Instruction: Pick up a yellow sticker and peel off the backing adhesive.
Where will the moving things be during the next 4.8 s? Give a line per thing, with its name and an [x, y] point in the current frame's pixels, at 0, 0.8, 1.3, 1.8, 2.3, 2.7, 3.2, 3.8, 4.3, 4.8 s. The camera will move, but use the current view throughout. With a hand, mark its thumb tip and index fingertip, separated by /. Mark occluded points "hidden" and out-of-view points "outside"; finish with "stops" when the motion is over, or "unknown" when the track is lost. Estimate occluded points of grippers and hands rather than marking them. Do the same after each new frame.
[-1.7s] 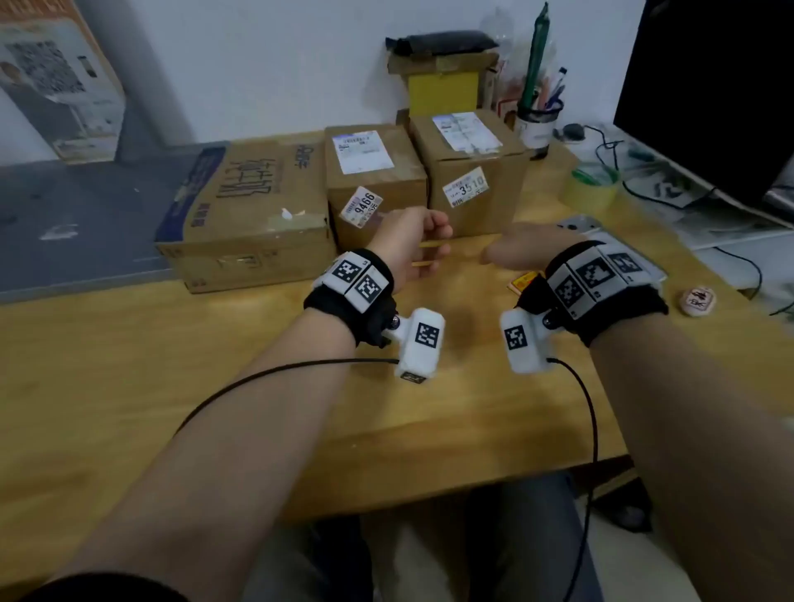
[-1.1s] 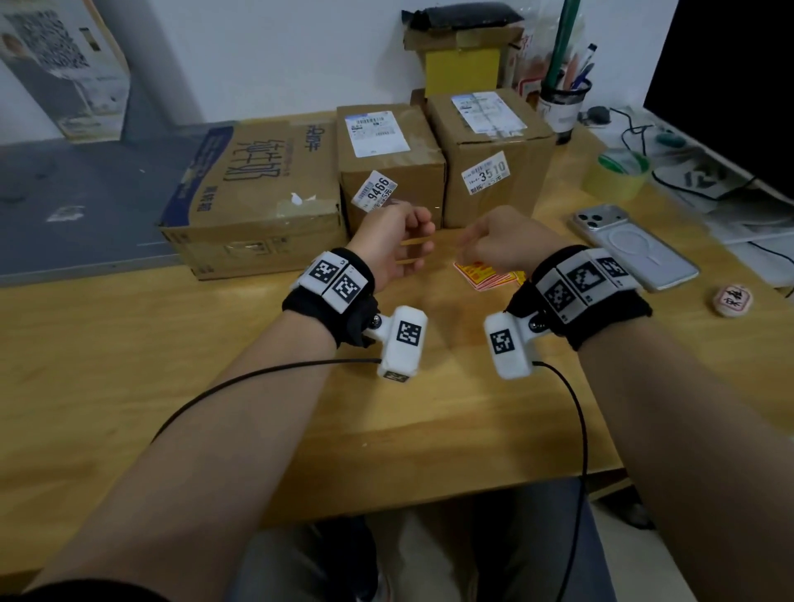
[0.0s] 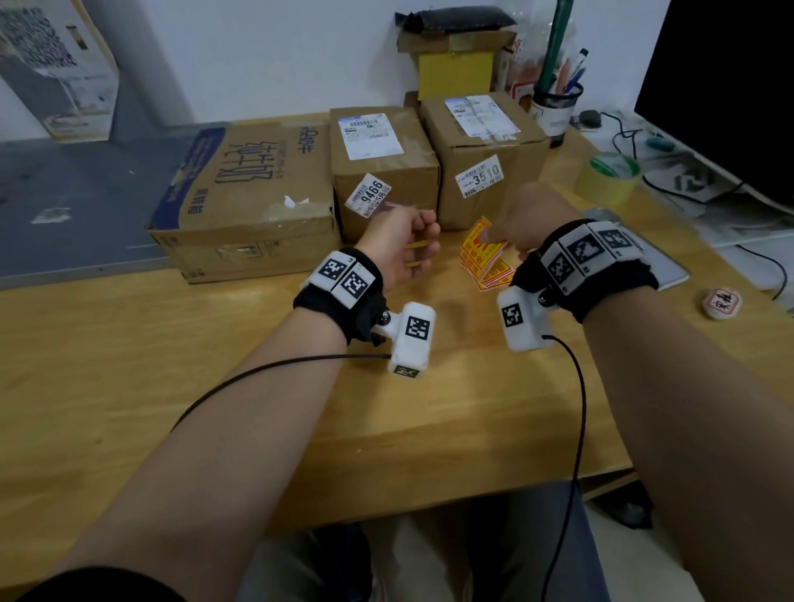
yellow fragile sticker: [480, 248] [436, 204] [348, 173] [352, 160] [357, 156] [356, 154] [349, 158] [341, 160] [350, 145] [393, 133]
white backing paper: hidden hidden hidden hidden hidden hidden hidden [332, 165] [319, 141] [317, 143]
left hand: [418, 231]/[433, 219] [425, 202]/[427, 207] [335, 156]/[339, 165] [331, 151]/[339, 161] [326, 155]/[342, 161] [329, 156]/[342, 164] [331, 148]/[338, 160] [328, 148]/[333, 170] [301, 140]/[305, 150] [294, 131]/[309, 134]
right hand: [478, 235]/[505, 237] [443, 200]/[452, 210] [359, 151]/[361, 161] [364, 142]/[361, 157] [370, 140]/[366, 154] [368, 140]/[365, 152] [347, 146]/[359, 142] [346, 136]/[351, 162] [374, 140]/[359, 142] [413, 110]/[402, 122]

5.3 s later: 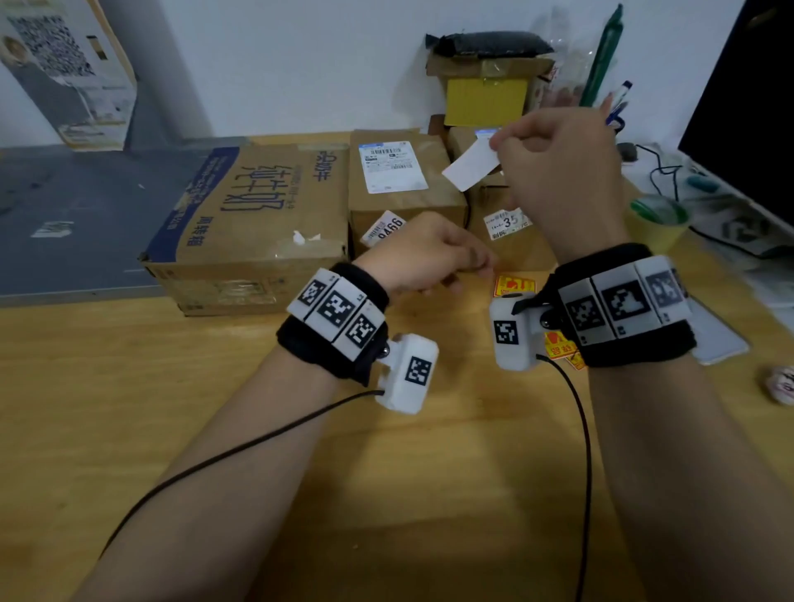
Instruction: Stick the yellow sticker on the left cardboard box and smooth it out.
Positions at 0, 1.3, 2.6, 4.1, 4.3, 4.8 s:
yellow fragile sticker: [470, 165] [314, 193] [280, 225] [277, 239] [282, 236] [284, 234]
left hand: [477, 253]/[490, 265] [259, 179]/[264, 189] [236, 219]/[233, 218] [193, 214]/[220, 211] [194, 211]/[220, 212] [188, 211]/[221, 214]
right hand: [506, 137]/[484, 146] [301, 184]/[308, 206] [254, 221]/[265, 232] [228, 211]/[254, 250] [231, 207]/[252, 243] [248, 202]/[270, 237]

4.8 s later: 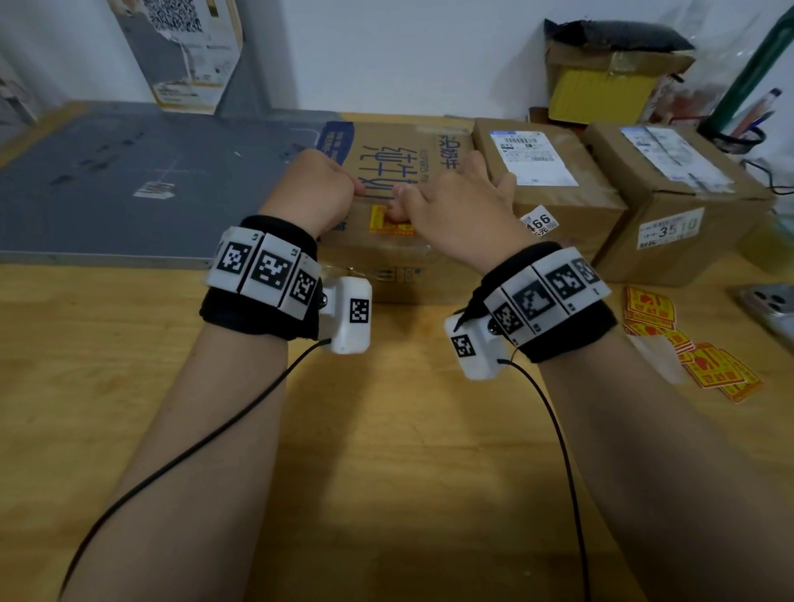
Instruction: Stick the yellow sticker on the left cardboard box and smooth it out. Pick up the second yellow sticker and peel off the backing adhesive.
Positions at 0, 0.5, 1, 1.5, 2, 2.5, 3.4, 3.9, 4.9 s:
yellow fragile sticker: [391, 220] [392, 219] [399, 138] stops
cardboard box with blue print: [387, 207] [387, 207] [387, 207] [394, 191] [398, 144] stops
left hand: [334, 186]/[372, 193] [341, 190]/[382, 192] [374, 173]/[393, 183] [351, 154]/[370, 159] [407, 173]/[425, 179] [640, 209]/[657, 227] [667, 220]/[676, 237] [669, 224]/[672, 238] [635, 282]/[642, 282]
right hand: [401, 183]/[404, 222] [418, 183]/[427, 225] [420, 202]/[427, 239] [379, 224]/[386, 237] [436, 238]/[433, 256] [633, 280]/[648, 309] [648, 310]/[672, 302] [637, 326]/[674, 300] [643, 331]/[649, 301]

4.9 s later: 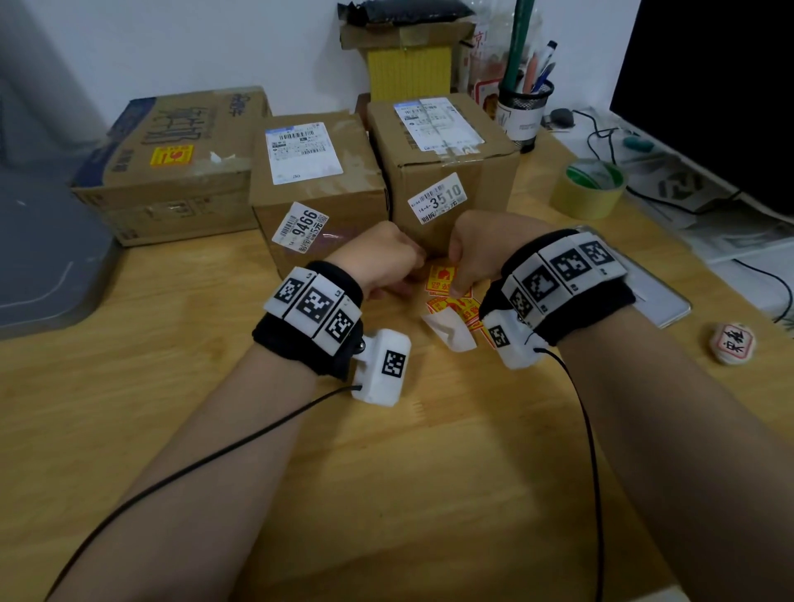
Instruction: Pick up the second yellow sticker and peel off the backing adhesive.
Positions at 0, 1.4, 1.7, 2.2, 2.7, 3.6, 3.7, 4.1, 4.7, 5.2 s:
yellow fragile sticker: [440, 281] [323, 203] [296, 182] [296, 175] [288, 172] [297, 170] [298, 170] [298, 178] [307, 181] [297, 159]
left hand: [421, 258]/[433, 256] [291, 179]/[293, 191] [288, 167]/[291, 166] [287, 156]/[290, 148] [288, 151]/[300, 148] [287, 155]/[305, 152] [287, 157]/[306, 150] [294, 156]/[312, 153] [302, 147]/[313, 164] [278, 142]/[292, 157]
right hand: [447, 303]/[458, 271] [344, 168]/[343, 189] [324, 155]/[324, 171] [305, 171]/[312, 169] [303, 166]/[303, 169] [307, 166]/[301, 168] [309, 164]/[302, 168] [307, 162]/[303, 173] [315, 167]/[310, 178] [330, 158]/[324, 169]

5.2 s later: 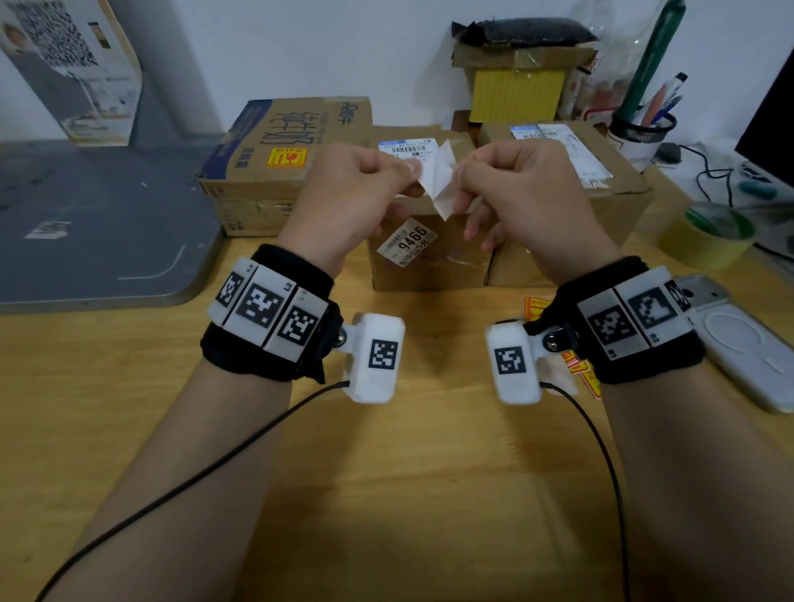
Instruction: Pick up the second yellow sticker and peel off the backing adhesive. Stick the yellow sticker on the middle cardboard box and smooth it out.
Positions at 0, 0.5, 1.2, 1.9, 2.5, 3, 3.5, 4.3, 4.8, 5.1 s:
yellow fragile sticker: [429, 177] [414, 177] [397, 195] [429, 211] [418, 181] [429, 163] [453, 156] [431, 188] [427, 209] [427, 210]
small cardboard box labeled 9466: [428, 212] [428, 212] [428, 212] [428, 212] [428, 212] [428, 212] [432, 208] [422, 232] stops
white backing paper: [447, 181] [452, 177] [485, 206] [561, 304] hidden hidden hidden hidden hidden hidden
left hand: [413, 159]/[422, 175] [390, 158]/[386, 152] [353, 169]/[384, 138] [396, 171]/[425, 166] [374, 162]/[400, 155] [401, 158]/[405, 157] [390, 196]/[372, 164] [403, 177]/[409, 191] [414, 199]/[406, 219] [416, 202]/[406, 220]
right hand: [460, 179]/[454, 190] [485, 177]/[484, 199] [493, 172]/[510, 191] [493, 211]/[497, 222] [441, 192]/[446, 198] [453, 163]/[465, 137] [479, 161]/[491, 120] [445, 181]/[453, 154] [436, 206]/[445, 178] [432, 212]/[441, 183]

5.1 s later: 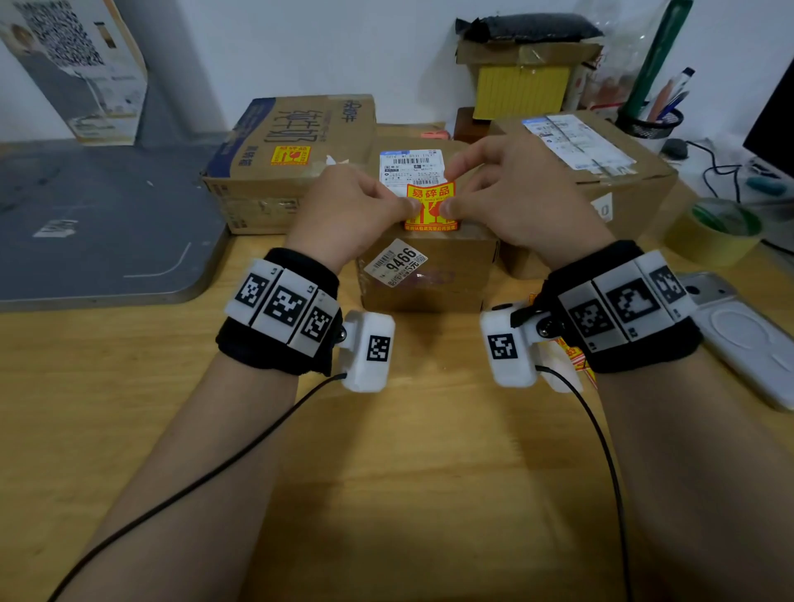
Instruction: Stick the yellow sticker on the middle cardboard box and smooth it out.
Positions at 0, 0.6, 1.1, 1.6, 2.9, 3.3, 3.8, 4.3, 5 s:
left hand: [420, 199]/[410, 217] [423, 204]/[410, 218] [424, 208]/[409, 218] [424, 213]/[397, 221] [393, 193]/[404, 190] [394, 192]/[406, 195] [396, 194]/[403, 200] [398, 194]/[401, 201] [382, 180]/[402, 192]
right hand: [436, 209]/[445, 180] [435, 215]/[444, 183] [427, 219]/[447, 177] [433, 224]/[462, 200] [415, 180]/[408, 216] [424, 174]/[434, 229] [439, 177]/[475, 206] [452, 182]/[485, 215] [428, 176]/[428, 226]

